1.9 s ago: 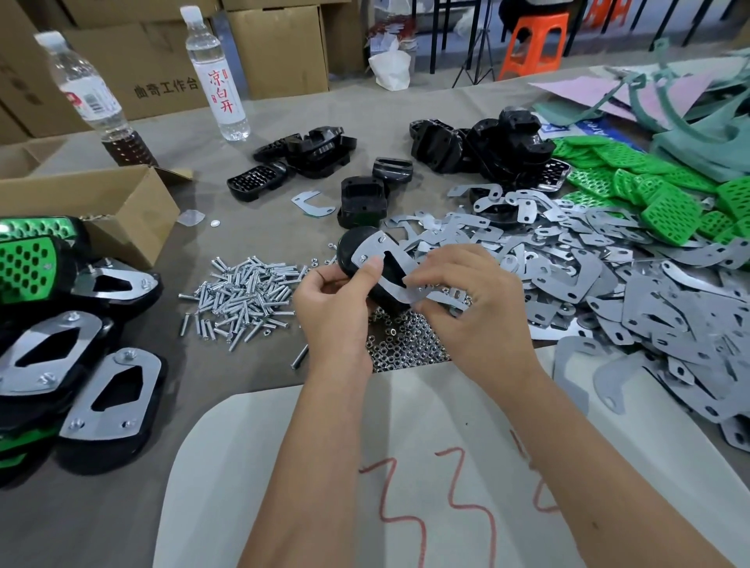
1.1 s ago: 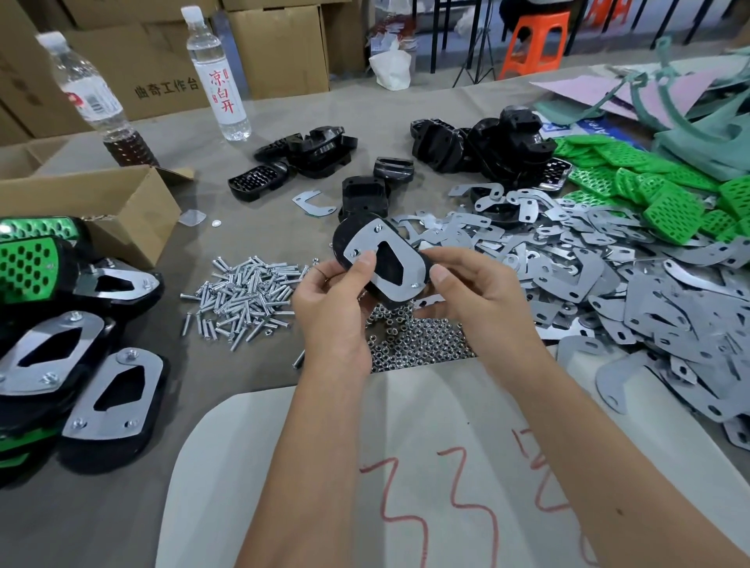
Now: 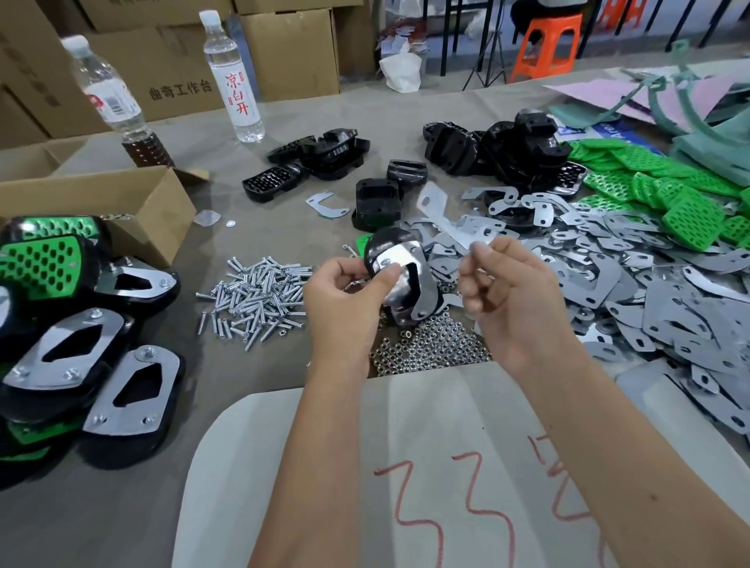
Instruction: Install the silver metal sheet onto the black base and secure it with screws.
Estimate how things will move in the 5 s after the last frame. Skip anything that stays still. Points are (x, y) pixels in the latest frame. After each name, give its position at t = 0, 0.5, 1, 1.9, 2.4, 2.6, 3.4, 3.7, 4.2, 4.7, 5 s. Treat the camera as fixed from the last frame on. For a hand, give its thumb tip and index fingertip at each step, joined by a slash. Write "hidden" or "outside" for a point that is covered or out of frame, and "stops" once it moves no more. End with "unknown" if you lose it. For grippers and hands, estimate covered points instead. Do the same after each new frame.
black oval plastic base: (402, 274) (322, 263) (380, 263) (371, 264) (383, 267) (379, 264) (390, 256) (392, 256) (393, 260) (398, 261) (390, 259)
large curved silver metal sheet: (412, 260) (331, 245) (394, 246) (383, 247) (394, 250) (391, 247) (405, 237) (409, 237) (405, 242) (412, 243) (403, 241)
narrow silver metal bracket: (443, 219) (349, 219) (283, 220) stops
narrow silver metal bracket: hidden hidden hidden hidden (445, 250) (446, 247) (394, 252) (398, 259) (395, 282) (400, 283) (390, 282)
left hand: (399, 264)/(375, 272) (309, 261)/(301, 272) (374, 261)/(362, 270) (361, 260)/(350, 269) (372, 260)/(361, 269) (370, 262)/(358, 265) (389, 266)/(379, 271) (392, 266)/(381, 269) (381, 260)/(369, 269) (389, 263)/(380, 267) (380, 256)/(373, 265)
right hand: (461, 257)/(480, 266) (395, 225)/(390, 217) (499, 244)/(494, 250) (440, 251)/(450, 240) (464, 268)/(446, 244) (445, 263)/(446, 237) (426, 272)/(404, 238) (424, 270)/(414, 252) (456, 245)/(445, 231) (436, 261)/(432, 252) (442, 255)/(432, 265)

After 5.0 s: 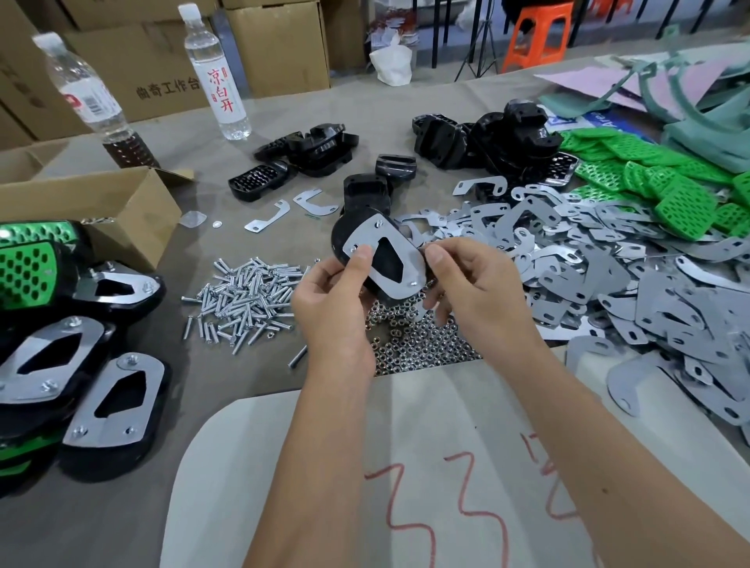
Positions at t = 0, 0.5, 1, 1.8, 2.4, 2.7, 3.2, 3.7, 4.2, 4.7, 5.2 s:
black oval plastic base: (379, 256) (343, 266) (396, 288) (406, 290) (398, 286) (407, 290) (405, 291) stops
large curved silver metal sheet: (391, 238) (357, 254) (414, 287) (424, 293) (418, 282) (425, 288) (423, 290) (419, 295) stops
narrow silver metal bracket: (380, 280) (335, 296) (391, 320) (398, 323) (395, 318) (400, 323) stops
left hand: (368, 254)/(361, 263) (331, 255)/(330, 262) (401, 263)/(385, 269) (410, 265)/(393, 273) (394, 265)/(385, 275) (403, 268)/(389, 278) (403, 267)/(387, 277) (410, 274)/(385, 276) stops
right hand: (432, 251)/(421, 261) (401, 308)/(407, 309) (414, 269)/(416, 262) (414, 263)/(434, 267) (439, 234)/(406, 247) (427, 260)/(417, 259) (423, 267)/(417, 263) (421, 274)/(410, 264) stops

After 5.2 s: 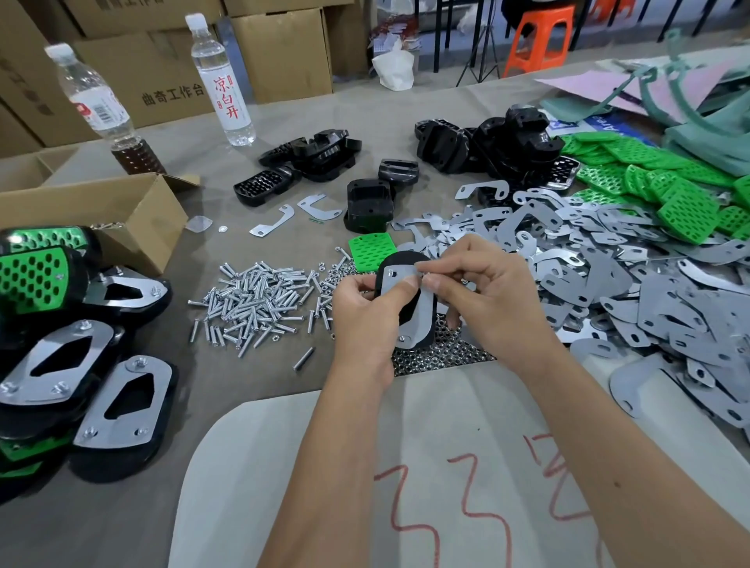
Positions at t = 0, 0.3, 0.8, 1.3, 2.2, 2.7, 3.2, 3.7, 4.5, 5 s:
black oval plastic base: (407, 299) (406, 299) (405, 298) (408, 297) (397, 283) (394, 286) (359, 275) (382, 283) (398, 291) (400, 293)
large curved silver metal sheet: (424, 299) (424, 299) (424, 303) (427, 298) (402, 266) (399, 266) (380, 269) (402, 280) (414, 294) (417, 295)
narrow silver metal bracket: (402, 329) (402, 328) (403, 328) (406, 327) hidden hidden hidden (385, 317) (396, 324) (394, 325)
small silver nut: hidden hidden hidden hidden hidden hidden hidden (425, 261) (415, 273) (415, 273)
left hand: (415, 279)/(389, 281) (413, 277)/(388, 280) (412, 276)/(388, 280) (415, 276)/(388, 280) (408, 265)/(374, 267) (407, 265)/(370, 270) (368, 254)/(336, 264) (392, 265)/(361, 268) (414, 274)/(380, 273) (415, 275)/(381, 276)
right hand: (424, 280)/(419, 269) (428, 279)/(423, 257) (415, 290)/(414, 264) (428, 271)/(426, 270) (428, 272)/(421, 267) (425, 275)/(413, 270) (412, 299)/(418, 298) (426, 265)/(427, 265) (417, 282)/(416, 270) (420, 276)/(419, 270)

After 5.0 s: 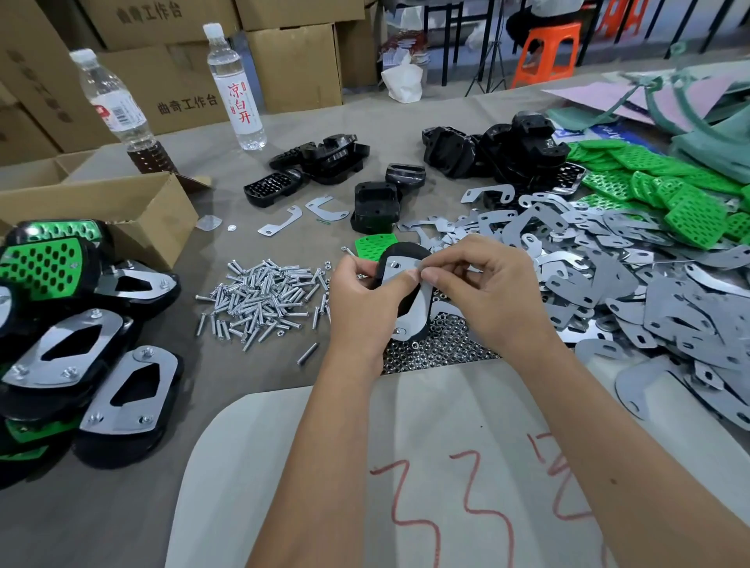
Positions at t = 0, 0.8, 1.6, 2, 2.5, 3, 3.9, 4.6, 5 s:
right hand: (425, 274)/(424, 267) (430, 280)/(421, 269) (427, 280)/(421, 271) (435, 268)/(430, 261) (436, 268)/(431, 265) (429, 278)/(424, 272) (420, 278)/(414, 255) (416, 280)/(414, 251) (420, 262)/(432, 276)

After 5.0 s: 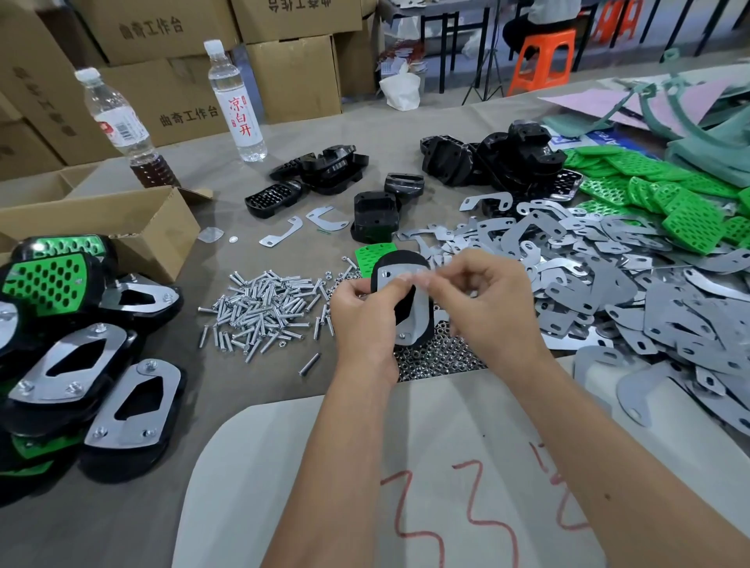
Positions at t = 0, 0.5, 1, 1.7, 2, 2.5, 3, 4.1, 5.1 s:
black oval plastic base: (402, 297) (407, 300) (403, 298) (377, 289) (375, 284) (357, 283) (396, 308) (406, 315) (405, 314)
large curved silver metal sheet: (421, 300) (427, 303) (426, 303) (400, 300) (399, 292) (375, 278) (420, 310) (427, 318) (428, 317)
narrow silver metal bracket: (398, 328) (399, 335) (394, 321) (373, 311) (377, 306) (353, 311) (382, 330) stops
small silver nut: (419, 277) (418, 278) hidden hidden hidden (371, 260) hidden hidden hidden
small silver nut: hidden hidden hidden hidden hidden hidden (425, 274) (417, 285) (413, 285)
left hand: (408, 277)/(385, 285) (417, 281)/(383, 288) (408, 289)/(377, 292) (383, 275)/(353, 281) (377, 269)/(348, 279) (348, 268)/(339, 270) (404, 286)/(399, 274) (411, 292)/(410, 279) (411, 292)/(413, 281)
right hand: (419, 272)/(431, 286) (427, 280)/(423, 279) (417, 268)/(431, 275) (394, 256)/(404, 265) (387, 239)/(407, 259) (406, 342)/(415, 341) (428, 281)/(427, 268) (422, 284)/(422, 282) (419, 286)/(419, 280)

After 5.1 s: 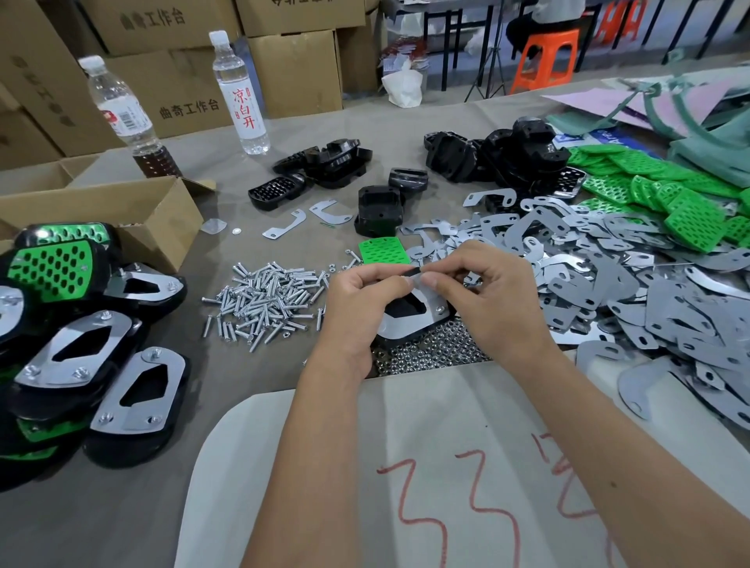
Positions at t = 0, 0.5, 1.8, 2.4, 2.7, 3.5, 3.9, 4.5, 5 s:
black oval plastic base: (410, 306) (413, 305) (408, 301) (412, 307) (418, 305) (444, 283) stops
large curved silver metal sheet: (432, 309) (434, 310) (426, 301) (434, 312) (441, 313) (458, 291) stops
left hand: (416, 284)/(418, 274) (421, 286)/(424, 274) (402, 279)/(405, 272) (421, 285)/(414, 273) (419, 283)/(411, 275) (443, 278)/(427, 247) (447, 284)/(438, 252) (444, 281)/(433, 254) (440, 281)/(434, 253)
right hand: (424, 278)/(424, 273) (418, 277)/(437, 281) (437, 257)/(417, 263) (423, 282)/(421, 270) (425, 279)/(425, 270) (456, 243)/(459, 267) (466, 242)/(465, 277) (458, 249)/(458, 266) (457, 246)/(458, 267)

